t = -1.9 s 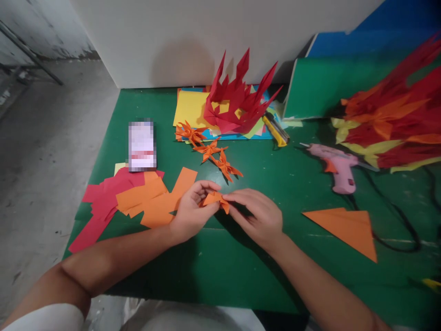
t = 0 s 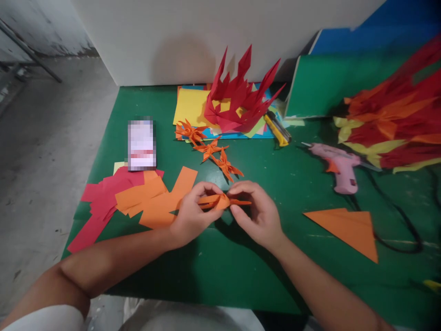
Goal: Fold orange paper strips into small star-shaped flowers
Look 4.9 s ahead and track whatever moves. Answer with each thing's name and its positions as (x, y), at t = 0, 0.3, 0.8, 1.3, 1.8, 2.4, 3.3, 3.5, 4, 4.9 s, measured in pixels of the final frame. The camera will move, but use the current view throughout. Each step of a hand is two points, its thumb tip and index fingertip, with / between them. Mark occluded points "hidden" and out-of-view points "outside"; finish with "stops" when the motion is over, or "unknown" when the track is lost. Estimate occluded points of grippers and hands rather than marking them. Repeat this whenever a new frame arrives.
left hand: (225, 207)/(220, 195) (225, 206)/(223, 198) (224, 206)/(222, 198) (224, 204)/(220, 197) (224, 207)/(222, 199) (228, 202)/(223, 196) (228, 203)/(223, 201) (230, 203)/(218, 190) (226, 199)/(209, 182) (228, 199)/(209, 177)
right hand: (232, 204)/(231, 198) (232, 205)/(228, 200) (232, 205)/(227, 205) (234, 201)/(225, 203) (234, 206)/(225, 204) (232, 199)/(229, 197) (228, 198)/(230, 202) (229, 198)/(232, 203) (227, 199)/(233, 206) (230, 193)/(233, 202)

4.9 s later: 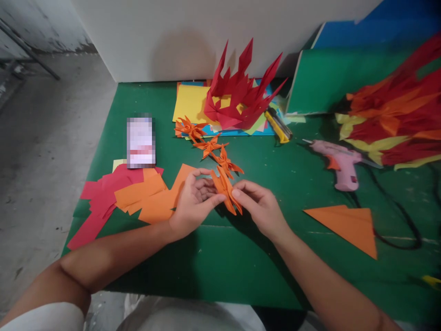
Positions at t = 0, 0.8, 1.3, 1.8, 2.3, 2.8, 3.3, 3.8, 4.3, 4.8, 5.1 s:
folded orange paper flower: (226, 191) (229, 195) (231, 199) (228, 199) (225, 196) (226, 189) (224, 188) (223, 188) (220, 186) stops
left hand: (228, 196)/(208, 175) (233, 201)/(212, 177) (233, 206)/(215, 181) (232, 202)/(210, 183) (229, 198)/(207, 183) (223, 194)/(225, 194) (221, 193)/(232, 192) (225, 194)/(230, 186) (224, 193)/(226, 186) (225, 193)/(225, 189) (225, 192)/(222, 184)
right hand: (229, 190)/(233, 199) (228, 199)/(234, 201) (228, 201)/(236, 206) (227, 199)/(236, 206) (226, 197)/(233, 204) (227, 194)/(232, 203) (225, 195)/(228, 202) (223, 199)/(227, 203) (221, 200)/(227, 204) (219, 202)/(228, 212) (221, 202)/(228, 215)

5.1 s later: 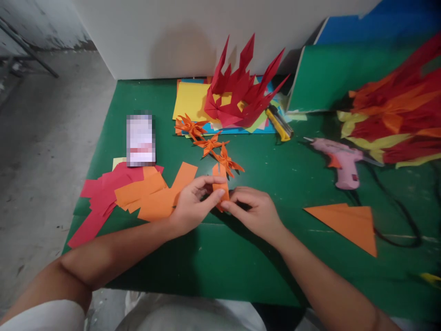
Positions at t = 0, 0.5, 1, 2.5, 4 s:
folded orange paper flower: (220, 188) (227, 189) (225, 192) (226, 195) (228, 194)
left hand: (225, 190)/(222, 183) (224, 192)/(220, 186) (226, 186)/(221, 185) (228, 190)/(219, 197) (230, 193)/(223, 195)
right hand: (221, 200)/(228, 213) (233, 191)/(238, 173) (232, 193)/(230, 188) (231, 194)/(229, 196) (230, 193)/(230, 192)

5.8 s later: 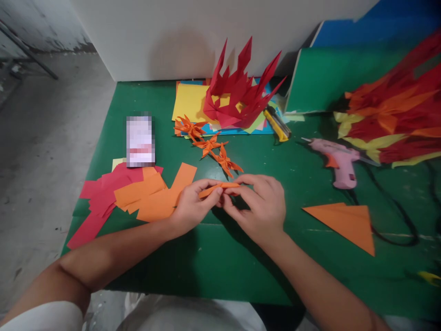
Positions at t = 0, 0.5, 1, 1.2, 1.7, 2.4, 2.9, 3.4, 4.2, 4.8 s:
folded orange paper flower: (220, 188) (218, 185) (216, 186) (216, 186) (214, 185) (218, 187) (218, 189) (214, 192) (217, 195) (221, 199)
left hand: (223, 188)/(224, 187) (222, 185)/(219, 183) (221, 183)/(217, 182) (221, 183)/(217, 181) (221, 184)/(222, 178) (228, 189)/(223, 183) (227, 191)/(224, 185) (222, 194)/(220, 189) (224, 195)/(221, 186) (225, 201)/(226, 194)
right hand: (226, 191)/(230, 194) (223, 193)/(224, 193) (225, 196)/(227, 189) (224, 197)/(228, 190) (222, 200)/(222, 191) (226, 193)/(228, 189) (227, 195)/(227, 188) (223, 196)/(222, 192) (228, 196)/(225, 190) (230, 197)/(234, 200)

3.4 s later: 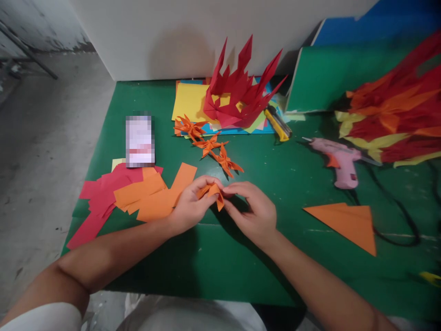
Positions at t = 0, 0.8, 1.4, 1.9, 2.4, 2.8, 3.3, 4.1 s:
folded orange paper flower: (214, 192) (217, 195) (221, 199) (222, 195) (221, 192) (220, 192) (224, 196) (219, 191)
left hand: (222, 194)/(220, 189) (224, 195)/(221, 186) (225, 201)/(226, 195) (229, 199)/(225, 189) (227, 196)/(217, 182) (227, 193)/(220, 187) (230, 197)/(225, 194) (227, 197)/(211, 176)
right hand: (224, 196)/(222, 193) (229, 196)/(226, 190) (230, 198)/(234, 200) (230, 196)/(239, 202) (229, 191)/(230, 193) (231, 192)/(230, 189) (232, 197)/(233, 197) (228, 194)/(232, 199)

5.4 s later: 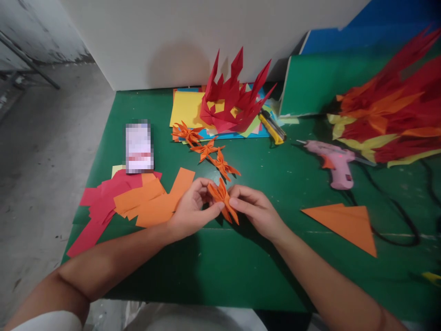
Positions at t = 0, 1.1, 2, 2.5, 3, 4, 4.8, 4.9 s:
folded orange paper flower: (223, 200) (219, 197) (214, 192) (211, 189) (213, 189) (221, 191) stops
left hand: (228, 203)/(214, 190) (224, 198)/(210, 186) (218, 191)/(198, 182) (215, 188)/(195, 179) (217, 189)/(197, 179) (227, 203)/(217, 189) (228, 205)/(220, 191) (228, 207)/(220, 191)
right hand: (229, 198)/(235, 209) (222, 200)/(226, 204) (217, 202)/(221, 206) (219, 202)/(221, 201) (221, 202)/(222, 209) (226, 196)/(226, 199) stops

